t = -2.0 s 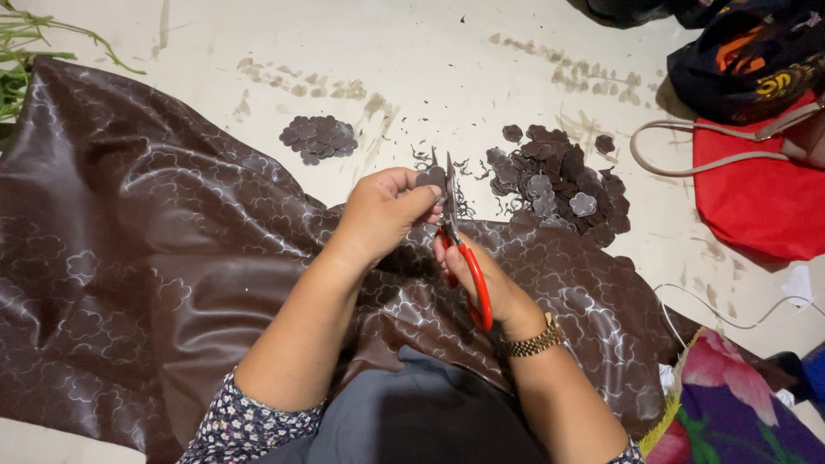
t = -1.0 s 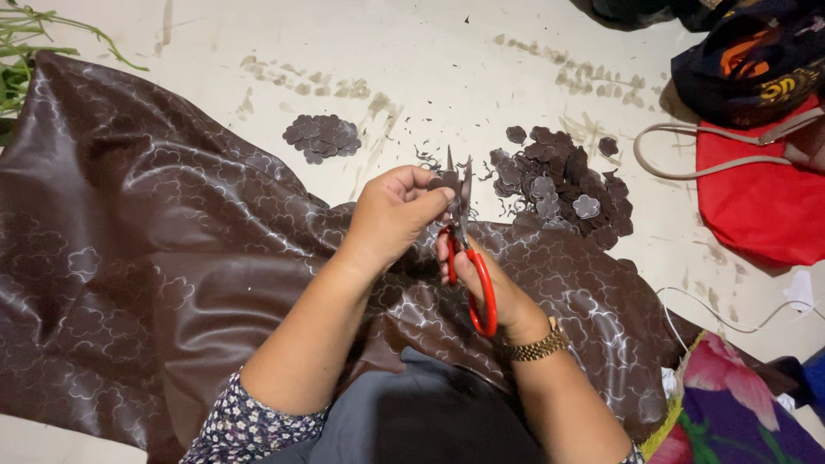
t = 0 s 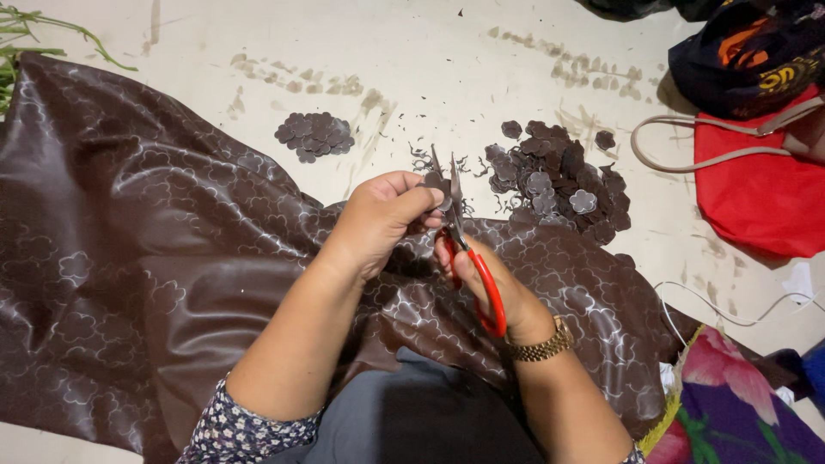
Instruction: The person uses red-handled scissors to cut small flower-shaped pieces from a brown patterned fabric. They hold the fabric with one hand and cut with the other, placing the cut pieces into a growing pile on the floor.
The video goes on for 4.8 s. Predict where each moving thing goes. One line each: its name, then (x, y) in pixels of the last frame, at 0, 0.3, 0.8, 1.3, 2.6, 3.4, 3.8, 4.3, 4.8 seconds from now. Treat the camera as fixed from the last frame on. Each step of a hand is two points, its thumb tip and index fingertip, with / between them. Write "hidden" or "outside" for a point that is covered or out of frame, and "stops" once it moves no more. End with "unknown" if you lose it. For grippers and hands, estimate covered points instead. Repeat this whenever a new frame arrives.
right hand: (459, 257)/(443, 267) (460, 256)/(440, 262) (460, 239)/(444, 250) (458, 235)/(444, 258) (457, 240)/(435, 251) (455, 238)/(440, 250) (456, 239)/(437, 250) (456, 238)/(445, 255) (453, 238)/(445, 259)

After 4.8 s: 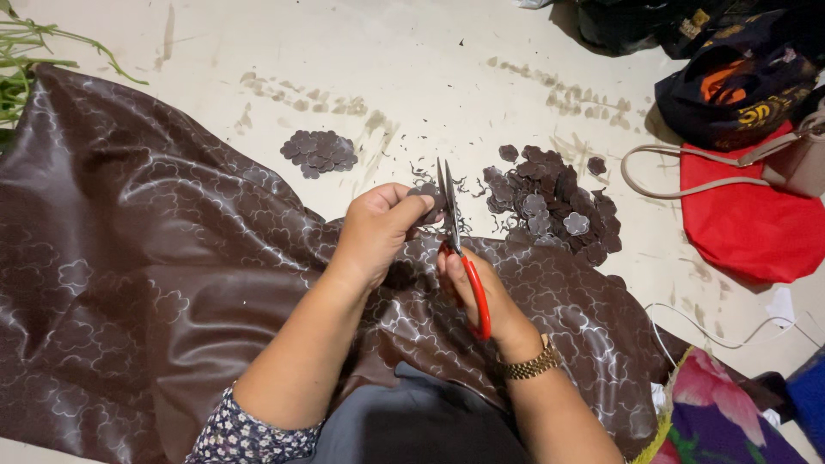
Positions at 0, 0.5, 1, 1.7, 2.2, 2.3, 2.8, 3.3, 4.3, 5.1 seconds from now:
red-handled scissors: (456, 246) (453, 251) (453, 250) (448, 252) (451, 255) (450, 255) (454, 257) (455, 255) (473, 239) (490, 229)
small brown flower-shaped cutout: (428, 201) (425, 204) (426, 202) (416, 190) (425, 201) (424, 202) (422, 201) (423, 196) (439, 202) (382, 219)
left hand: (426, 199)/(427, 207) (426, 202)/(425, 212) (423, 199)/(425, 210) (421, 198)/(424, 200) (432, 210)/(431, 209) (431, 211)/(430, 210) (430, 213)/(428, 211) (420, 202)/(422, 206) (436, 212)/(432, 185) (386, 208)/(384, 208)
right hand: (452, 256)/(443, 275) (449, 261)/(440, 276) (449, 257)/(440, 275) (443, 266)/(437, 277) (443, 275)/(435, 280) (443, 274)/(438, 281) (450, 270)/(444, 285) (455, 271)/(436, 280) (472, 246)/(452, 267) (475, 233)/(472, 258)

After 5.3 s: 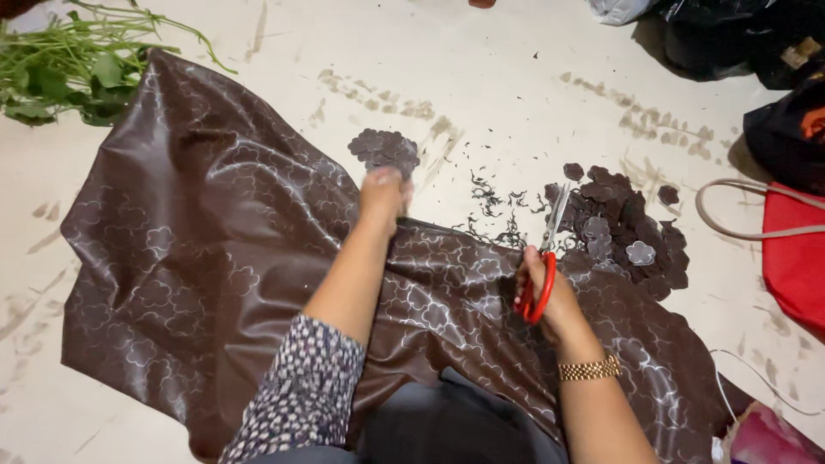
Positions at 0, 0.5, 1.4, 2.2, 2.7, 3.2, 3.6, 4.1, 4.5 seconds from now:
red-handled scissors: (547, 246) (628, 257) (660, 291) (663, 285) (665, 281) (673, 269) (655, 178) (667, 206) (690, 232)
small rough-cut brown fabric piece: hidden hidden hidden hidden (623, 253) (615, 242) (558, 182) (564, 190) (571, 209)
left hand: (405, 166)/(403, 166) (467, 219)/(441, 182) (593, 291)/(600, 263) (596, 227)/(585, 227) (599, 221)/(602, 226) (598, 241)/(600, 222) (540, 180)/(548, 171) (552, 203)/(552, 187) (550, 200)/(551, 184)
right hand: (530, 250)/(520, 275) (604, 261)/(591, 281) (660, 277)/(630, 285) (653, 264)/(631, 276) (623, 256)/(636, 267) (616, 256)/(632, 263) (618, 199)/(605, 199) (586, 203)/(605, 202) (589, 225)/(620, 221)

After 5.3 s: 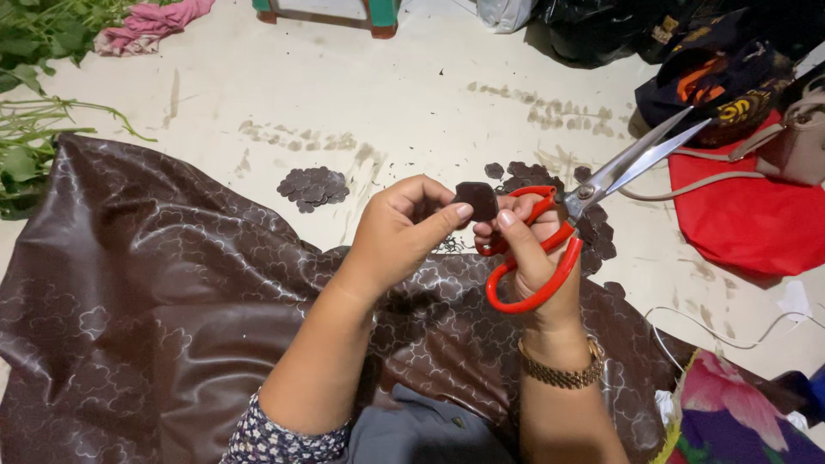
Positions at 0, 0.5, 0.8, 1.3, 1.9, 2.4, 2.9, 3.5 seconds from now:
red-handled scissors: (576, 204) (502, 215) (474, 226) (474, 233) (463, 245) (470, 245) (472, 240) (473, 237)
small rough-cut brown fabric piece: (476, 201) (452, 188) (443, 172) (433, 164) (451, 180) (459, 179) stops
left hand: (462, 212)/(457, 210) (445, 200)/(439, 180) (436, 180)/(435, 174) (423, 173)/(429, 168) (443, 190)/(442, 190) (450, 195)/(441, 197) stops
right hand: (507, 213)/(515, 215) (451, 240)/(465, 237) (434, 253)/(450, 245) (435, 263)/(447, 253) (434, 265)/(439, 263) (452, 257)/(442, 263) (461, 253)/(448, 265) (467, 249)/(452, 268)

